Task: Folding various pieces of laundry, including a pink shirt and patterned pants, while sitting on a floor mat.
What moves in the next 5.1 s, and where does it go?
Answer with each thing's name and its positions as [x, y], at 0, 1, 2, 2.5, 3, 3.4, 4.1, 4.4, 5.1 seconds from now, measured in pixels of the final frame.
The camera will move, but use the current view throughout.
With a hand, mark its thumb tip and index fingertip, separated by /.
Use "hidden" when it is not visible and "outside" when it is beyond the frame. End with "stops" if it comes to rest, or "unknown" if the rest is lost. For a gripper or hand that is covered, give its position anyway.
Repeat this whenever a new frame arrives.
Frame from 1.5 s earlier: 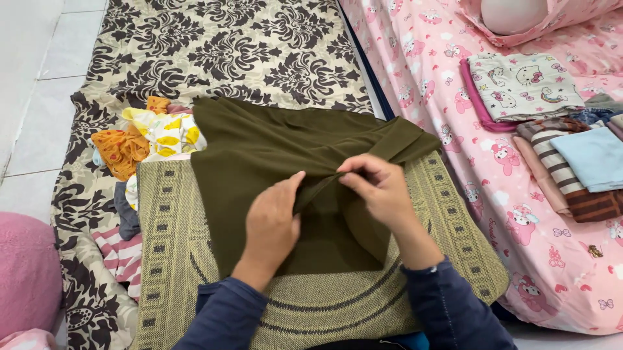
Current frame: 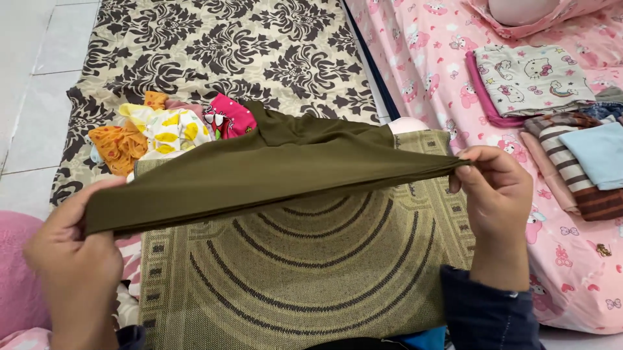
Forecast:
olive green cloth: [292, 170] [301, 166] [316, 15] [321, 193] [324, 236] [322, 183] [321, 179] [316, 193] [316, 218]
left hand: [114, 209]/[119, 179] [140, 227]/[140, 198] unknown
right hand: [466, 166]/[469, 161] [477, 167]/[478, 159] outside [504, 240]/[494, 235] [584, 331]/[580, 333] [426, 149]/[421, 149] [421, 192]/[413, 187] [424, 200]/[433, 208] [378, 241]/[381, 213]

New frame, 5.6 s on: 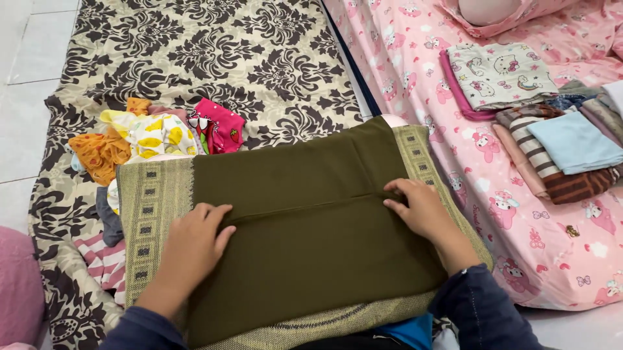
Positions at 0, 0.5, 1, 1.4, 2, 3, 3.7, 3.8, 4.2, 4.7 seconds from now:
olive green cloth: [307, 226] [304, 229] [320, 222] [338, 228] [341, 212] [333, 212] [326, 195] [322, 201] [319, 209] [327, 213]
left hand: [232, 226]/[226, 201] [228, 226]/[219, 217] [250, 213]/[238, 201] [392, 162]/[412, 154] [370, 106]/[364, 109] [281, 210]/[276, 182] [231, 210]/[239, 218] [236, 247]/[238, 247] [220, 267]/[226, 255] [237, 290]/[238, 271]
right hand: [388, 203]/[389, 187] [360, 177]/[369, 176] [401, 176]/[410, 178] [405, 172]/[413, 173] [407, 167]/[413, 170] [406, 199]/[413, 189] [419, 191]/[401, 194] [409, 229]/[398, 220] [418, 234]/[409, 220] [424, 246]/[422, 235]

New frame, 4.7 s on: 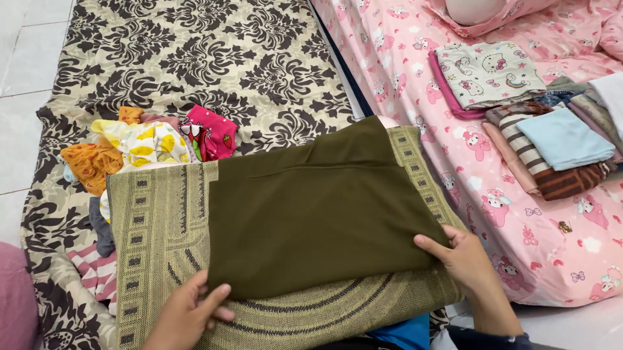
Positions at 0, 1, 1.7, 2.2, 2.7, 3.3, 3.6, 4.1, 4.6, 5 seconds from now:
olive green cloth: [319, 212] [317, 219] [313, 228] [313, 231] [311, 221] [315, 226] [312, 232] [301, 240] stops
left hand: [230, 291]/[232, 272] [293, 269]/[289, 227] [228, 216]/[218, 195] [237, 221]/[218, 202] [231, 218]/[225, 205] [227, 241]/[216, 237] [220, 272]/[208, 257] [219, 304]/[203, 250] [228, 288]/[221, 274] [215, 280]/[215, 264]
right hand: [417, 244]/[415, 233] [332, 260]/[329, 220] [389, 197]/[385, 173] [390, 192]/[398, 181] [387, 188]/[409, 173] [390, 212]/[412, 202] [393, 233]/[412, 223] [388, 251]/[396, 202] [380, 261]/[381, 244] [393, 279]/[392, 258]

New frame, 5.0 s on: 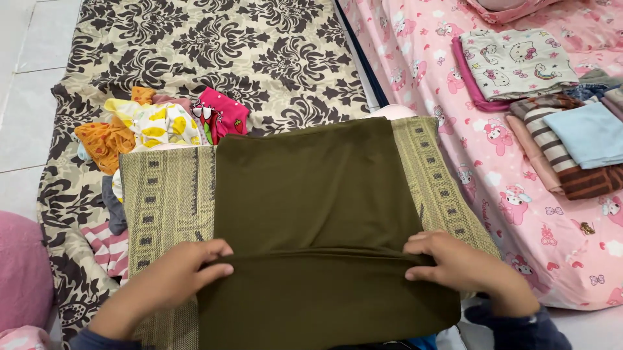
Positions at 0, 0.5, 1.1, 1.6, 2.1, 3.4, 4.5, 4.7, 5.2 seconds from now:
olive green cloth: [316, 235] [322, 221] [315, 209] [311, 218] [311, 222] [313, 198] [315, 195] [314, 197] [322, 197]
left hand: [230, 272]/[230, 256] [229, 151]/[227, 140] [301, 242]/[291, 202] [258, 268]/[243, 224] [220, 323]/[229, 298] [215, 166]/[210, 175] [279, 199]/[258, 165] [261, 196]/[237, 162] [297, 184]/[293, 146]
right hand: [408, 279]/[407, 258] [400, 148]/[405, 147] [332, 238]/[325, 200] [370, 247]/[378, 202] [419, 291]/[404, 271] [399, 144]/[403, 143] [346, 177]/[366, 146] [357, 175]/[377, 144] [385, 227]/[398, 232]

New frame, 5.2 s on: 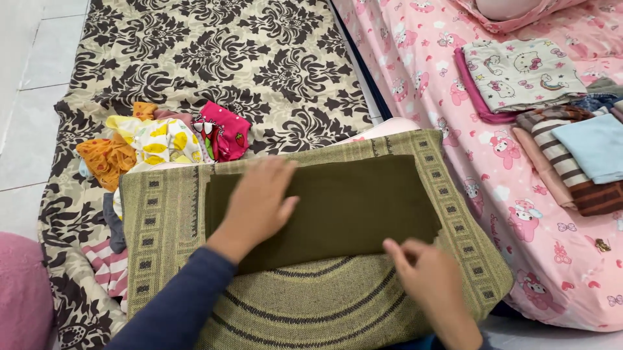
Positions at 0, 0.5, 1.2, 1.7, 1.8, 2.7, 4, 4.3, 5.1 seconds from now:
olive green cloth: [323, 212] [324, 214] [329, 215] [314, 171] [311, 207] [309, 235] [310, 245] [313, 248] [315, 256]
left hand: [296, 200]/[291, 161] [347, 185]/[333, 164] [293, 169]/[304, 163] [264, 196]/[259, 186] [274, 254]/[269, 249] [279, 273]/[248, 227] [280, 296]/[273, 245] [277, 345]/[284, 266] [283, 346]/[297, 289]
right hand: [388, 242]/[402, 246] [388, 238]/[365, 237] [404, 155]/[368, 162] [404, 182]/[400, 191] [371, 223]/[358, 219] [353, 244]/[359, 227] [365, 278]/[340, 249] [385, 296]/[341, 256] [399, 299]/[346, 281]

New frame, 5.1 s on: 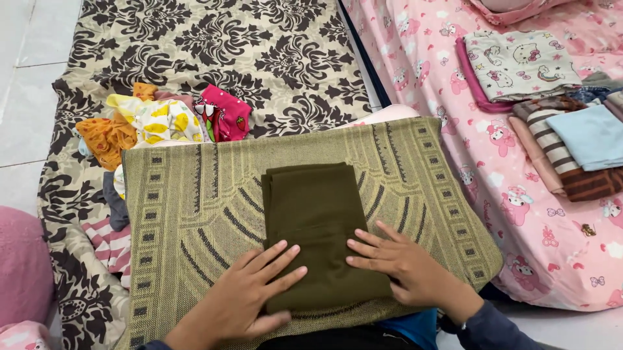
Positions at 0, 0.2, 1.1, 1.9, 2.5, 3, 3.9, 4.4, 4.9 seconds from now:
olive green cloth: [317, 235] [320, 243] [314, 206] [313, 203] [311, 205] [311, 204] [311, 206] stops
left hand: [285, 317]/[300, 264] [289, 335]/[298, 254] [278, 209]/[265, 199] [304, 201]/[291, 170] [293, 188]/[285, 168] [298, 192]/[288, 167] [297, 192]/[288, 168] [290, 192]/[258, 173] [293, 194]/[276, 181]
right hand: [396, 279]/[347, 260] [396, 277]/[351, 260] [345, 195]/[359, 190] [325, 195]/[323, 167] [326, 184]/[328, 163] [322, 191]/[321, 167] [325, 190]/[326, 165] [326, 191]/[353, 169] [333, 193]/[344, 171]

